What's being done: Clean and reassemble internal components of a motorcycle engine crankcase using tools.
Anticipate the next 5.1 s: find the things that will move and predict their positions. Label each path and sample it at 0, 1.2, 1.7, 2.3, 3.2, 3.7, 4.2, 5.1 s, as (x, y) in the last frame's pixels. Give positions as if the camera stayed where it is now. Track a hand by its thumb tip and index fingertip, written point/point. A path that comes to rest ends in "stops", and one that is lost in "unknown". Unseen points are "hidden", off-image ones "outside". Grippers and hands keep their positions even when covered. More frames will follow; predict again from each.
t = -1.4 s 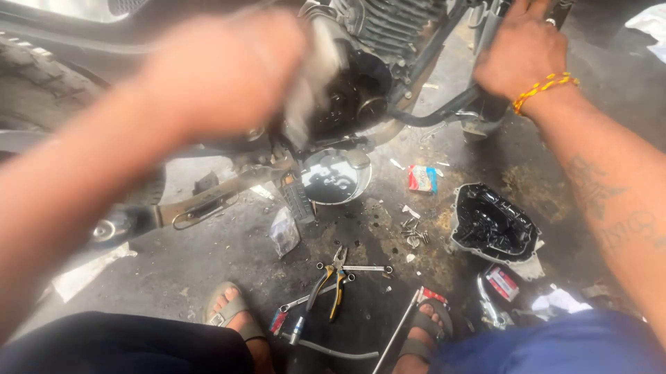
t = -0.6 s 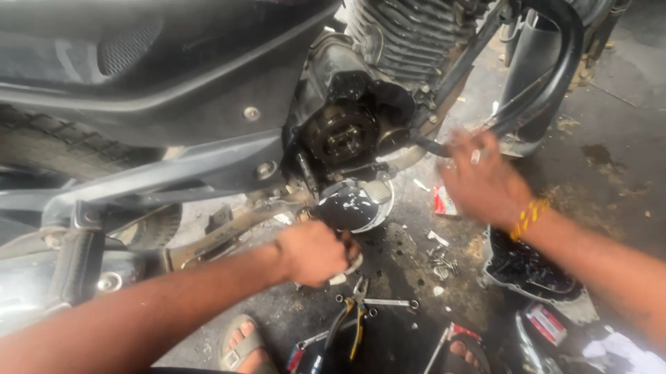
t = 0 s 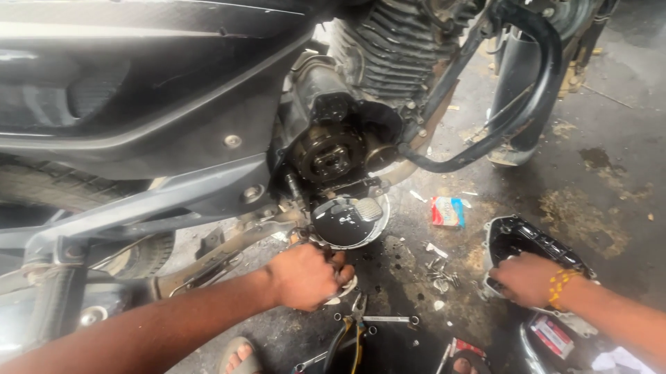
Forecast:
white and blue cloth rag: (342, 287) (344, 284) (343, 285) (345, 286) (351, 283) (355, 281) (364, 284) (361, 289)
left hand: (318, 295)/(345, 263) (322, 293)/(341, 260) (324, 294)/(342, 260) (324, 298)/(342, 261) (342, 296)/(350, 261) (347, 288)/(357, 257) (352, 288)/(362, 270) (352, 301)/(360, 270)
right hand: (501, 295)/(493, 280) (478, 326)/(475, 313) stops

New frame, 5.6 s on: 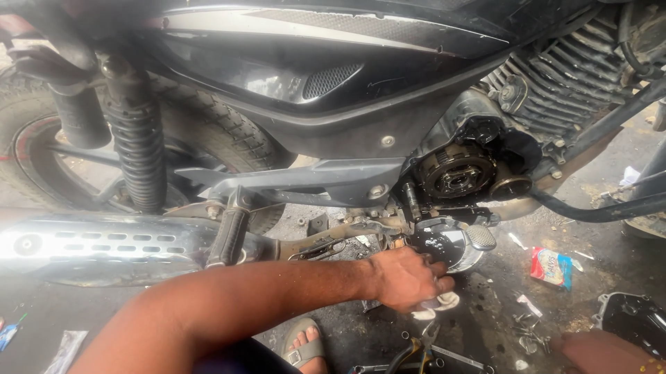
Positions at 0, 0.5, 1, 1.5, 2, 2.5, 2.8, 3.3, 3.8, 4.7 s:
left hand: (429, 311)/(440, 283) (426, 310)/(438, 283) (422, 308)/(434, 282) (416, 304)/(435, 280) (413, 304)/(433, 278) stops
right hand: (568, 365)/(562, 351) (565, 362)/(556, 347) (564, 370)/(543, 344) outside/(556, 359) outside/(559, 360) outside/(557, 360) outside/(554, 357) outside/(557, 358) outside/(559, 360) outside/(552, 356)

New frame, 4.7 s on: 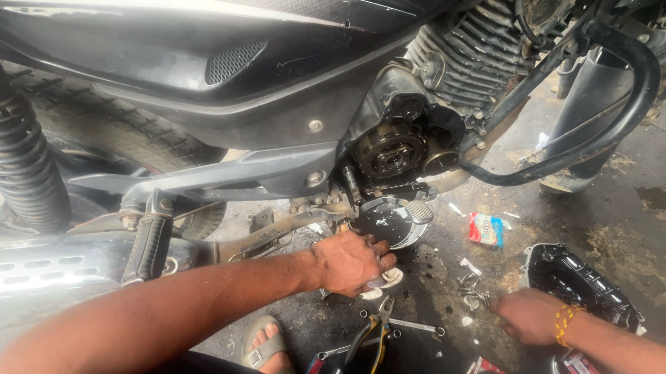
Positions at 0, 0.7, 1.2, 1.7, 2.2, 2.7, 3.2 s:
white and blue cloth rag: (384, 282) (385, 280) (385, 280) (390, 283) (415, 300) (424, 253) (408, 312)
left hand: (364, 287)/(381, 258) (367, 287)/(382, 257) (366, 286)/(382, 258) (380, 287)/(377, 258) (418, 275)/(433, 279) (379, 240)/(395, 259) (391, 286)/(413, 303)
right hand: (511, 329)/(497, 308) (513, 333)/(501, 313) (514, 333)/(501, 313) (479, 327)/(473, 303) (421, 295)/(417, 235) (420, 257)/(414, 231) (390, 329)/(377, 255)

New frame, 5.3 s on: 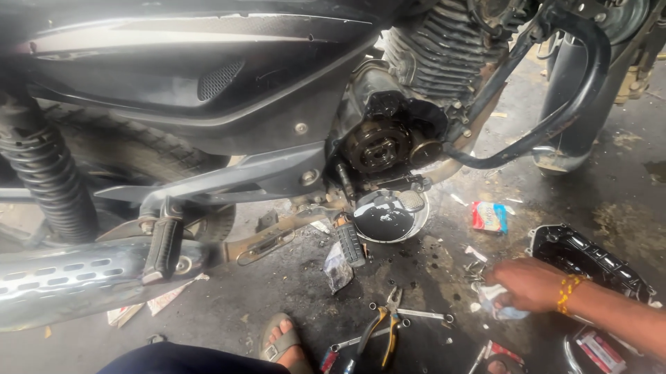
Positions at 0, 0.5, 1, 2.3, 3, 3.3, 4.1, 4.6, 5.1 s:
white and blue cloth rag: (495, 299) (499, 306) (461, 274) (522, 328) (654, 316) outside (665, 309) (643, 327) (552, 304)
long green-handled screwdriver: hidden hidden hidden (489, 283) (550, 255) (567, 298) (519, 279) (504, 290) (473, 288)
right hand: (499, 306)/(487, 284) (499, 312)/(492, 291) (457, 272)/(463, 263) (511, 328)/(515, 303) (659, 320)/(642, 290) outside (648, 306)/outside (630, 320)/(660, 300) (537, 335)/(564, 294)

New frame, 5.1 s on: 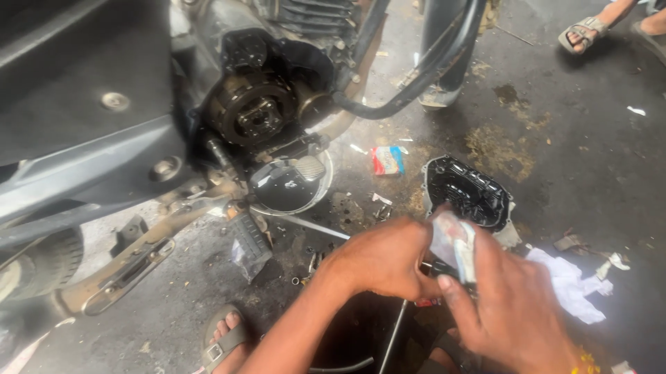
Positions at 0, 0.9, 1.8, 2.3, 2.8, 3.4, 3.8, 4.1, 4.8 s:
white and blue cloth rag: (454, 243) (409, 256) (415, 256) (413, 259) (428, 278) (404, 258) (400, 262) (385, 248) (420, 265)
long green-handled screwdriver: (380, 247) (372, 201) (374, 202) (374, 204) (377, 219) (368, 222) (357, 219) (347, 204) (374, 220)
left hand: (434, 289)/(421, 268) (336, 143)/(349, 134) (339, 147)/(353, 135) (350, 163)/(372, 167) (439, 242)/(428, 234) (389, 210)/(405, 230) (409, 252)/(408, 250) (395, 236)/(404, 225) (343, 173)/(361, 174)
right hand: (445, 278)/(463, 230) (409, 263)/(402, 251) (415, 257)/(409, 265) (423, 250)/(408, 261) (461, 269)/(457, 267) (421, 252)/(409, 265) (414, 271)/(408, 254) (403, 271)/(409, 247) (436, 266)/(435, 255)

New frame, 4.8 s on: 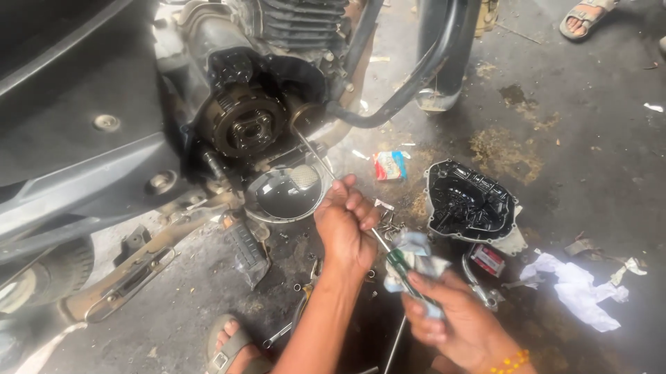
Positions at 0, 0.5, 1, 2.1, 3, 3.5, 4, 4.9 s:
white and blue cloth rag: (414, 266) (430, 269) (452, 250) (435, 265) (436, 262) (436, 265) (441, 258) (430, 265)
long green-handled screwdriver: (368, 223) (372, 223) (378, 224) (390, 211) stops
left hand: (337, 179)/(354, 179) (333, 177)/(353, 172) (343, 176)/(361, 171) (360, 172)/(379, 167) (362, 174)/(379, 172) (361, 174)/(376, 169) (459, 250)/(451, 247) (363, 176)/(384, 192)
right hand: (429, 267)/(429, 256) (436, 261)/(419, 263) (418, 270)/(410, 265) (452, 266)/(438, 251) (440, 266)/(430, 259) (436, 254)/(424, 253) (452, 262)/(436, 264) (417, 260)/(414, 243)

